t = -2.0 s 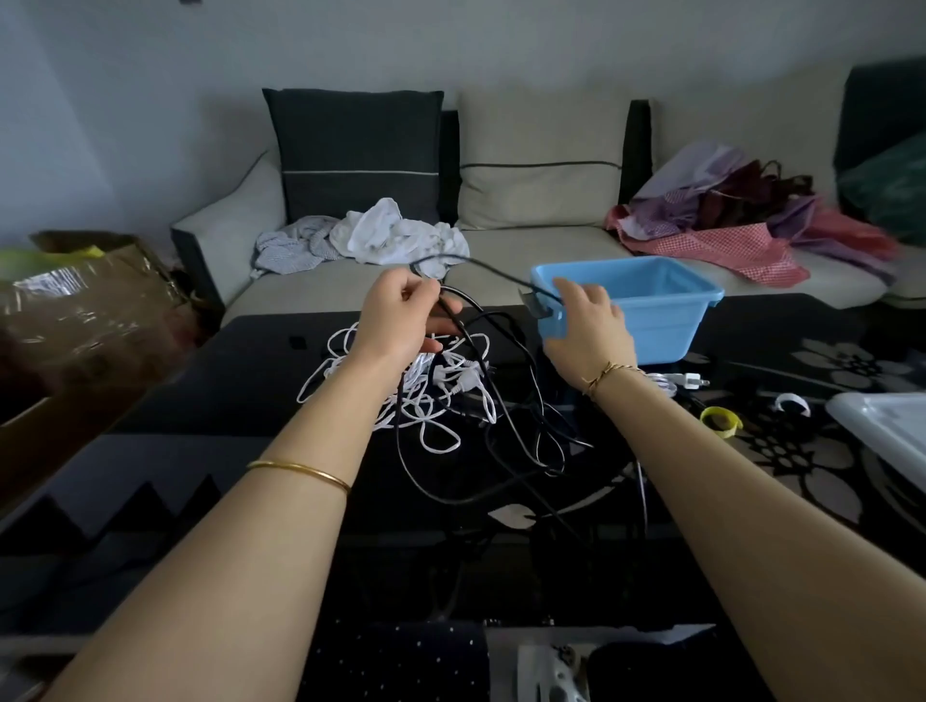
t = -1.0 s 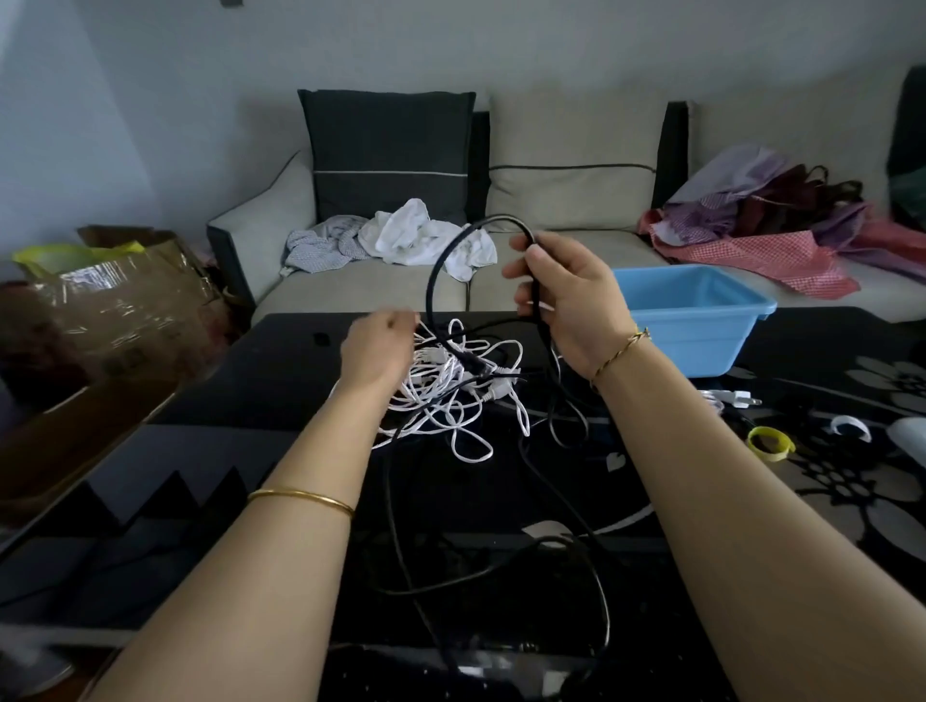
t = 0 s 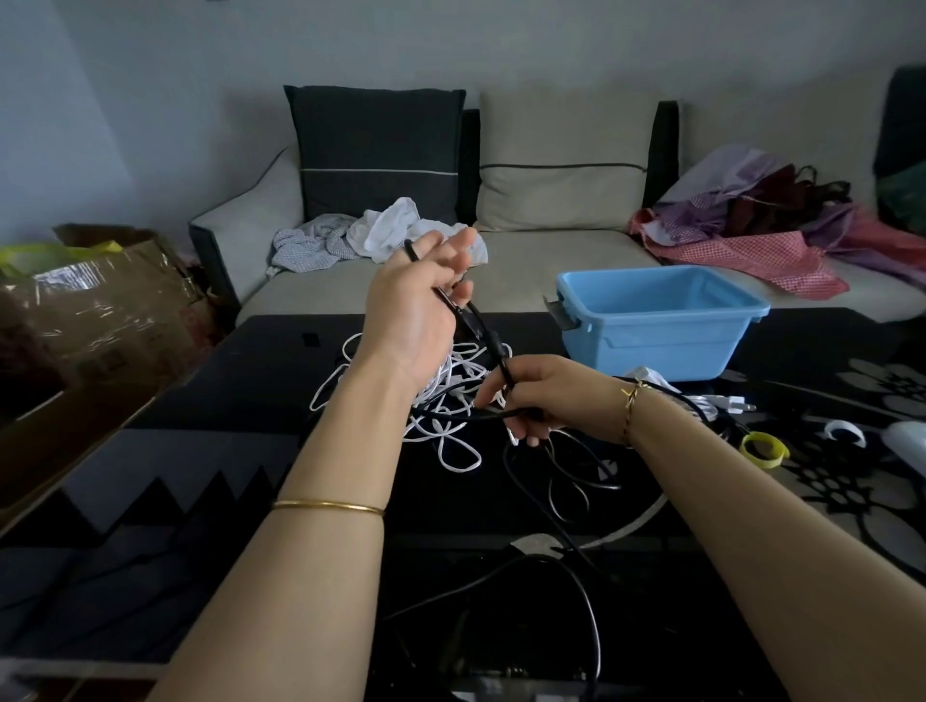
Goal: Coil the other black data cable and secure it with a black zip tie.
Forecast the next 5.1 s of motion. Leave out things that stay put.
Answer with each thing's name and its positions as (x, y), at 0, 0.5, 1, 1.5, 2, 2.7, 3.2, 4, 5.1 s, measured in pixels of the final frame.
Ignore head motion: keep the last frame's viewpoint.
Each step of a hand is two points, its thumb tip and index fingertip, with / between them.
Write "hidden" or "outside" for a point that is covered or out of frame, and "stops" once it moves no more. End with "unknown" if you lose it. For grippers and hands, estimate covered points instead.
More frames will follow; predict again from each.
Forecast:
black data cable: (495, 352) (469, 361) (529, 348) (541, 347) (475, 320) (501, 315) (519, 321) (490, 318) (455, 363)
left hand: (451, 272)/(455, 231) (441, 237)/(441, 211) (519, 329)/(497, 351) (471, 317)/(469, 358) (345, 182)/(374, 212) (456, 284)/(476, 320) (437, 252)/(450, 277) (443, 207)/(495, 234) (407, 235)/(409, 224)
right hand: (510, 404)/(480, 408) (514, 436)/(488, 447) (537, 349)/(525, 346) (551, 338)/(541, 340) (547, 421)/(541, 415) (592, 280)/(598, 252) (592, 342)/(562, 327) (580, 393)/(547, 373) (468, 436)/(468, 435)

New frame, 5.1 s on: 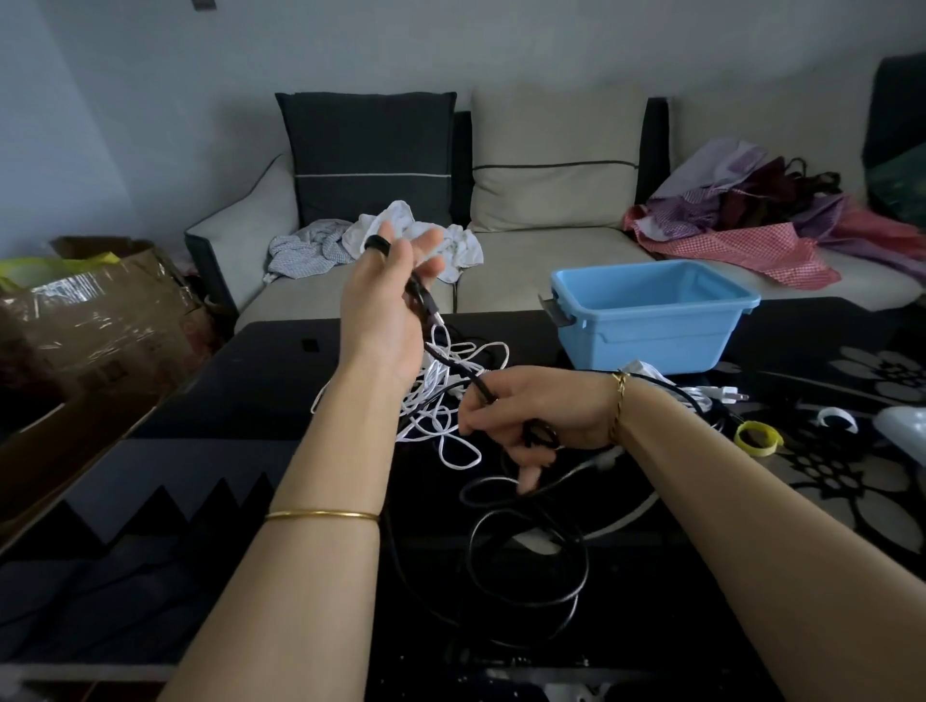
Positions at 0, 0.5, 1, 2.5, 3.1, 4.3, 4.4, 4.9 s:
black data cable: (451, 362) (518, 336) (527, 327) (507, 342) (509, 338) (520, 358) (524, 368) (498, 319)
left hand: (401, 238)/(403, 227) (499, 322)/(498, 337) (514, 363)/(486, 377) (506, 290)/(537, 328) (441, 230)/(477, 229) (489, 358)/(485, 383) (509, 357)/(499, 397) (472, 288)/(491, 325)
right hand: (466, 432)/(466, 432) (531, 328)/(520, 314) (545, 323)/(539, 298) (509, 398)/(505, 393) (520, 372)/(505, 364) (551, 344)/(557, 327) (569, 333)/(578, 319) (592, 434)/(586, 445)

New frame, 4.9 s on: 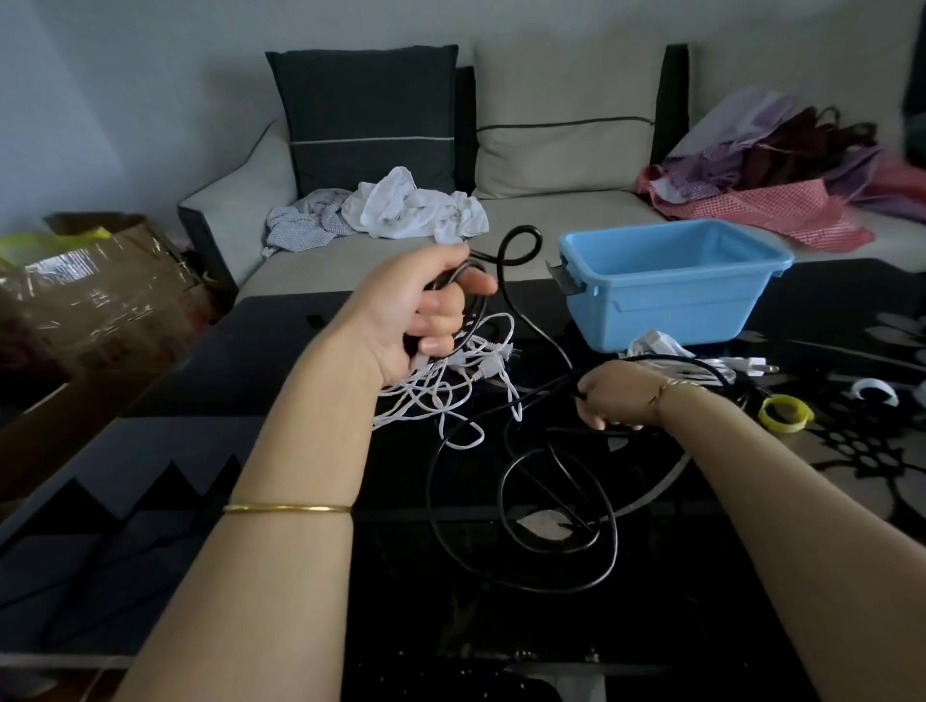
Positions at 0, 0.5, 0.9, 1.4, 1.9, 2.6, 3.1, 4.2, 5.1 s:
black data cable: (499, 287) (509, 331) (503, 319) (499, 328) (422, 296) (522, 353) (514, 321) (500, 331) (493, 298)
left hand: (468, 251)/(491, 292) (510, 313)/(511, 367) (500, 313)/(496, 374) (492, 275)/(487, 323) (378, 256)/(409, 233) (511, 310)/(491, 345) (511, 299)/(517, 359) (499, 271)/(514, 335) (477, 254)/(490, 311)
right hand: (603, 411)/(597, 423) (511, 383)/(496, 365) (505, 370)/(522, 362) (572, 303)/(576, 320) (518, 379)/(535, 419) (547, 353)/(536, 346) (576, 325)/(567, 319) (534, 291)/(527, 309) (514, 289)/(498, 306)

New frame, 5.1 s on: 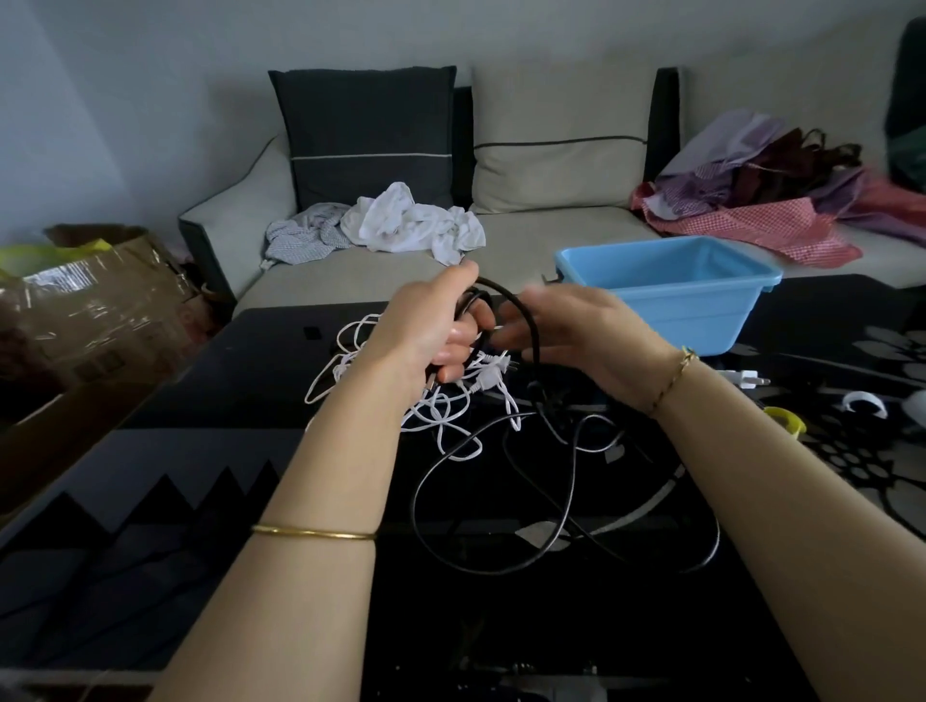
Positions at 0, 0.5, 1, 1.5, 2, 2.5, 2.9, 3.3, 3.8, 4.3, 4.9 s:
black data cable: (492, 311) (468, 280) (391, 309) (485, 359) (511, 343) (463, 289) (431, 256) (476, 298) (436, 272) (473, 302) (473, 352)
left hand: (476, 268)/(489, 323) (426, 234)/(492, 224) (349, 245)/(381, 257) (509, 298)/(518, 355) (506, 290)/(527, 314) (413, 232)/(461, 221) (382, 171)/(435, 176) (464, 230)/(510, 247) (413, 212)/(434, 226) (503, 320)/(474, 329) (513, 301)/(520, 378)
right hand: (512, 302)/(496, 319) (519, 334)/(502, 352) (489, 374)/(494, 397) (541, 313)/(531, 307) (533, 337)/(532, 344) (541, 331)/(516, 326) (630, 416)/(599, 409) (557, 294)/(531, 293) (474, 385)/(478, 402) (535, 387)/(516, 383) (587, 304)/(551, 276)

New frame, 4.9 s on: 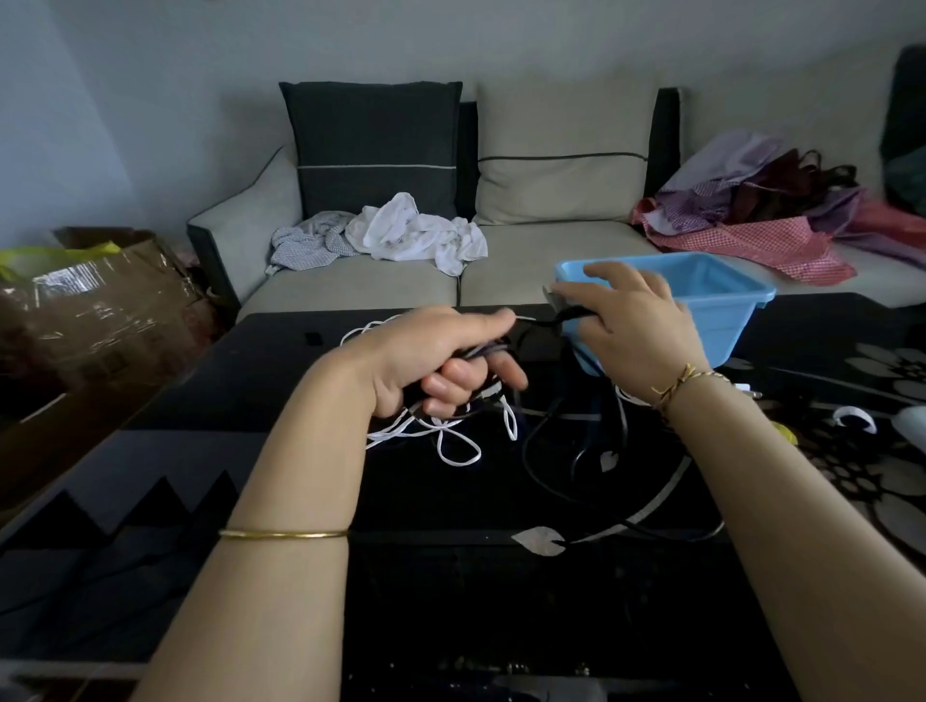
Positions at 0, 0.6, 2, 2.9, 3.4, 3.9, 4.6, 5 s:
black data cable: (475, 359) (450, 328) (462, 300) (455, 342) (483, 333) (429, 313) (472, 390) (427, 330)
left hand: (515, 311)/(520, 385) (459, 290)/(475, 356) (501, 304)/(476, 334) (462, 285)/(475, 323) (474, 269)/(491, 294) (398, 241)/(426, 272) (522, 351)/(512, 405) (437, 264)/(462, 307)
right hand: (586, 316)/(551, 288) (566, 391)/(537, 366) (503, 403)/(511, 403) (509, 400)/(528, 410) (523, 390)/(504, 399) (512, 414)/(506, 416) (605, 311)/(586, 322) (561, 407)/(558, 426)

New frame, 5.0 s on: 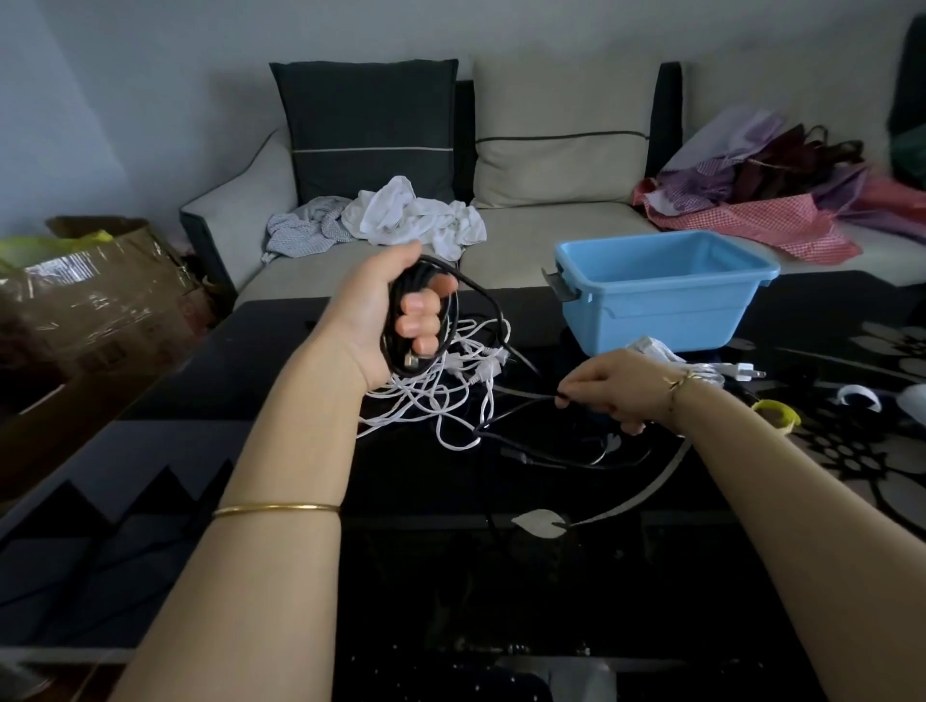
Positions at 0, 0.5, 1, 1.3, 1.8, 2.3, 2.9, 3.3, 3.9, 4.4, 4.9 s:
black data cable: (422, 313) (442, 328) (460, 311) (410, 293) (478, 372) (481, 358) (435, 331) (468, 382) (452, 304) (431, 343) (442, 331)
left hand: (431, 243)/(457, 287) (465, 283)/(485, 332) (447, 247)/(484, 271) (376, 240)/(427, 233) (507, 321)/(490, 370) (517, 300)/(530, 358) (403, 245)/(454, 282) (500, 303)/(520, 386) (420, 225)/(466, 250) (446, 265)/(474, 307) (428, 243)/(468, 285)
right hand: (560, 390)/(557, 409) (505, 326)/(513, 372) (534, 344)/(524, 362) (469, 436)/(470, 444) (523, 368)/(519, 363) (548, 350)/(567, 372) (469, 432)/(482, 439) (528, 307)/(529, 323) (504, 365)/(485, 387) (527, 386)/(533, 412) (603, 395)/(594, 393)

